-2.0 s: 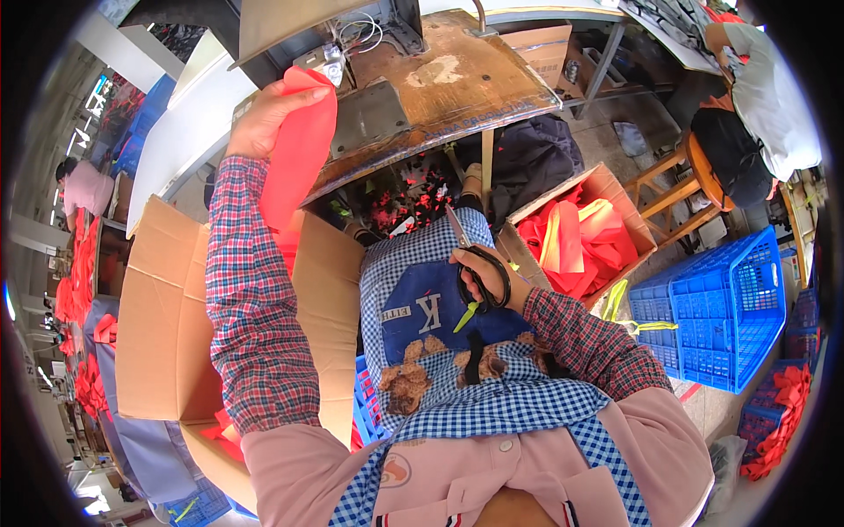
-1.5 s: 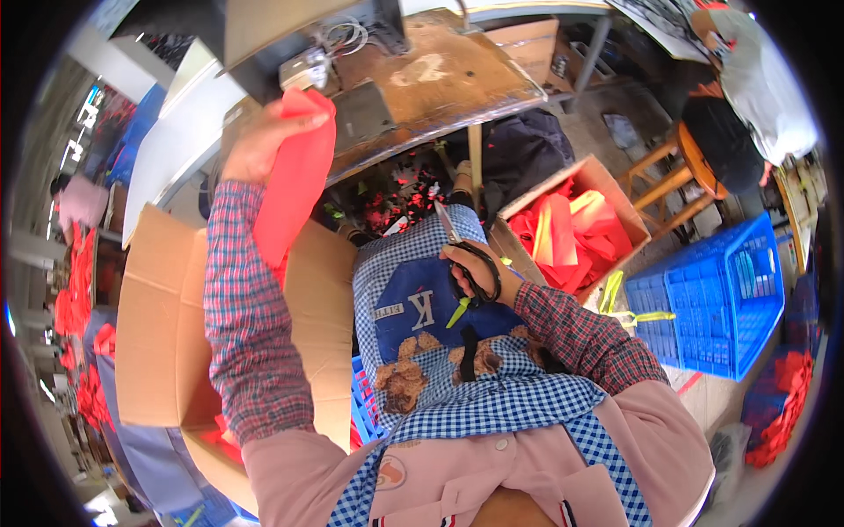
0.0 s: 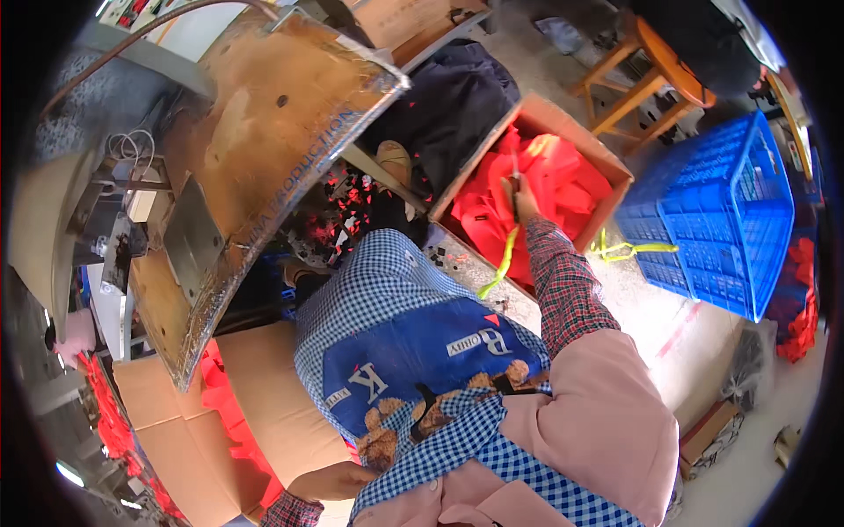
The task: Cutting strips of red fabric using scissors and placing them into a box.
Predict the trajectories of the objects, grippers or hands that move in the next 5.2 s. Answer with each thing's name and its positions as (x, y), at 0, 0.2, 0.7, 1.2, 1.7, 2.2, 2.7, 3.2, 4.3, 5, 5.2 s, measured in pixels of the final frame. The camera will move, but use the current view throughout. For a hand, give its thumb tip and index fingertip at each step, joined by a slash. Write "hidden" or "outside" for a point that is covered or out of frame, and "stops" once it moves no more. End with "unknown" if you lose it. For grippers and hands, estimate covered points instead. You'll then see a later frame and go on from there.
black-handled scissors: (513, 182) (540, 181) (524, 188) (513, 197) (510, 210) (481, 246) (451, 266) (336, 351) (331, 364) (338, 365) (341, 365)
red fabric strip: hidden hidden hidden hidden hidden hidden (248, 437) (232, 442) (311, 395) (326, 403) (328, 404)
left hand: (378, 493)/(389, 489) (351, 440)/(355, 441) (310, 509)/(320, 489) outside outside (242, 440)/(238, 443) (237, 439)/(238, 438) (250, 470)/(242, 459) (278, 389)/(273, 368) (295, 393)/(292, 370) (296, 393)/(295, 371)
right hand: (502, 180)/(506, 176) (529, 172)/(531, 170) (513, 184)/(520, 178) (497, 192)/(503, 182) (489, 215)/(492, 198) (456, 244)/(449, 232) (426, 267)/(417, 254) (321, 355)/(314, 350) (324, 392)/(320, 344) (328, 395)/(329, 354) (329, 394)/(332, 357)

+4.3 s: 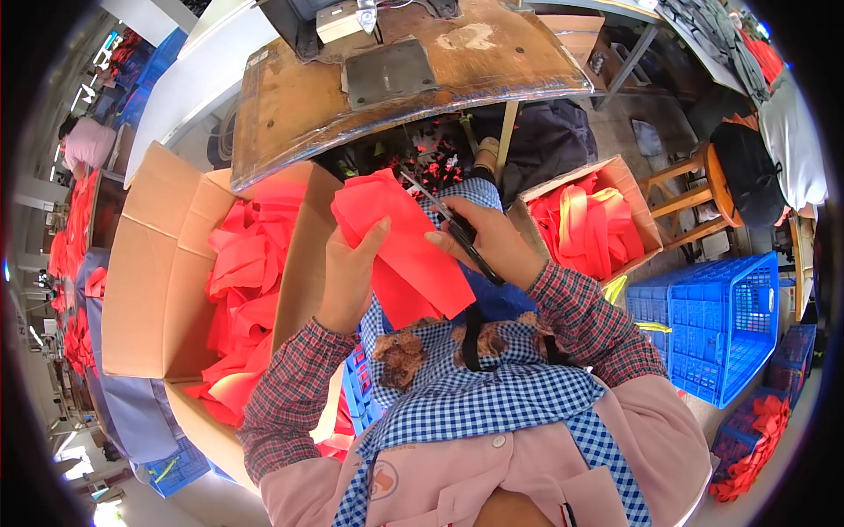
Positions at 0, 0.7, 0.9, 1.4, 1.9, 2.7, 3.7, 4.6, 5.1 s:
black-handled scissors: (450, 224) (457, 228) (460, 228) (467, 229) (474, 235) (595, 192) (593, 194) (553, 234) (546, 248)
red fabric strip: (406, 246) (415, 259) (417, 261) (415, 265) (421, 275) (489, 92) (459, 25) (558, 77) (607, 219)
left hand: (382, 222)/(382, 206) (401, 230)/(403, 216) (403, 231)/(407, 217) (408, 237)/(412, 225) (422, 249)/(426, 240) (451, 80)/(457, 66) (413, 23)/(420, 15) (536, 58)/(543, 57) (358, 184)/(363, 169)
right hand: (432, 243)/(442, 209) (437, 245)/(444, 221) (439, 244)/(444, 225) (451, 246)/(455, 231) (462, 250)/(475, 246) (589, 166)/(571, 174) (590, 172)/(572, 180) (546, 214)/(539, 225) (545, 228)/(538, 232)

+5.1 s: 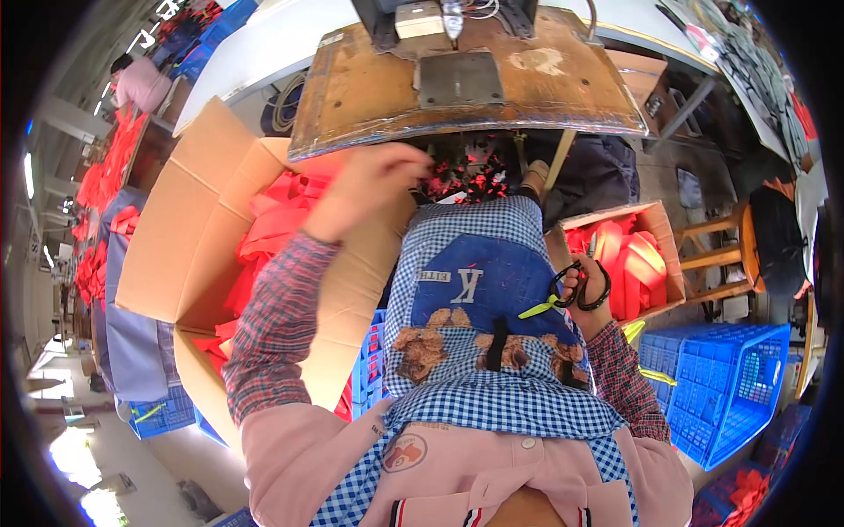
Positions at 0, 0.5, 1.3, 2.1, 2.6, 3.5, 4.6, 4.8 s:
black-handled scissors: (578, 274) (587, 259) (527, 243) (518, 215) (504, 254) (502, 259) (520, 251) (519, 253)
red fabric strip: hidden (259, 231) (345, 169) (455, 268) (456, 261) (447, 270) (388, 164) (389, 103)
left hand: (416, 174)/(424, 162) (267, 233)/(247, 234) (335, 210)/(333, 161) (444, 219)/(451, 206) (438, 216)/(443, 201) (443, 223)/(447, 210) (395, 120)/(404, 114) (396, 57)/(404, 53)
right hand: (581, 254)/(573, 257) (582, 240)/(574, 241) (511, 235)/(501, 225) (491, 218)/(491, 198) (483, 260)/(489, 245) (478, 264)/(482, 264) (510, 238)/(497, 256) (512, 234)/(497, 254)

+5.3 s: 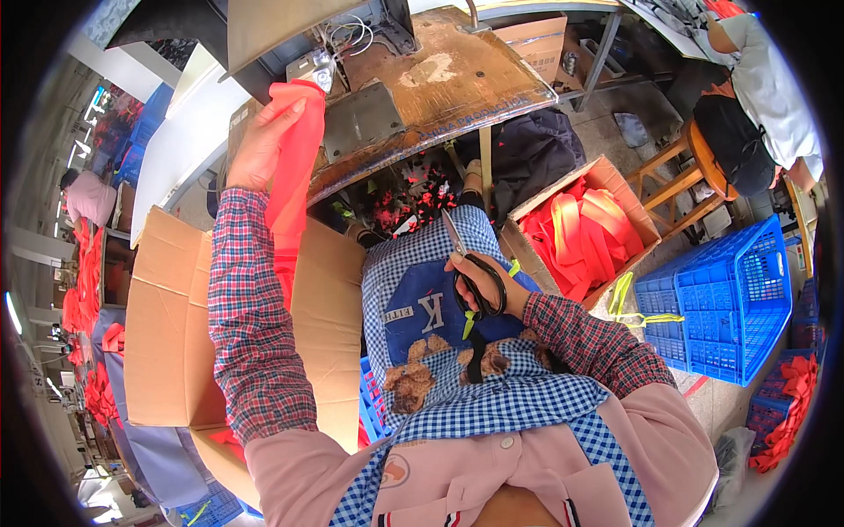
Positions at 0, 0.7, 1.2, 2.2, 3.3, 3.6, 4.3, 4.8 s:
black-handled scissors: (471, 267) (467, 268) (467, 269) (563, 228) (584, 203) (456, 231) (415, 236) (422, 260)
red fabric strip: (297, 155) (348, 186) (595, 242) hidden hidden hidden hidden hidden
red fabric strip: hidden hidden hidden hidden (270, 340) (246, 311) (378, 270) (371, 282)
left hand: (299, 104)/(305, 94) (354, 140)/(365, 133) (496, 189)/(498, 165) (243, 315)/(242, 307) (249, 332)/(246, 332) (223, 310)/(218, 304) (365, 260)/(371, 240) (366, 263)/(361, 252)
right hand: (457, 254)/(449, 274) (452, 261)/(448, 278) (450, 267)/(453, 283) (556, 222)/(566, 223) (572, 201)/(567, 190) (438, 249)/(429, 219) (393, 247)/(388, 227) (399, 268)/(404, 254)

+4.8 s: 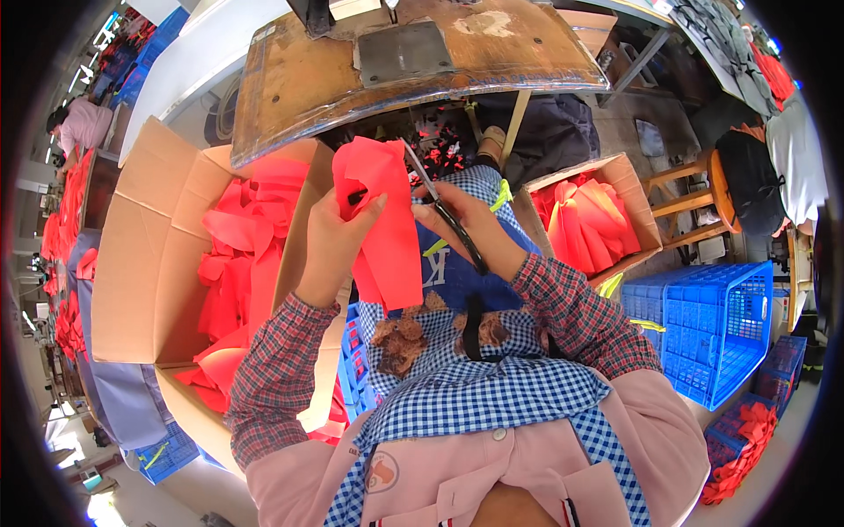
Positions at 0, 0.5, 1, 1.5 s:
black-handled scissors: (442, 208) (440, 207) (446, 215) (466, 216)
red fabric strip: (384, 221) (386, 228) (385, 237) (366, 203)
left hand: (384, 199)/(379, 187) (390, 208)/(387, 194) (395, 220)/(392, 205) (374, 185)/(375, 172)
right hand: (417, 211)/(422, 199) (418, 215)/(417, 204) (424, 220)/(428, 217) (448, 211)/(445, 232)

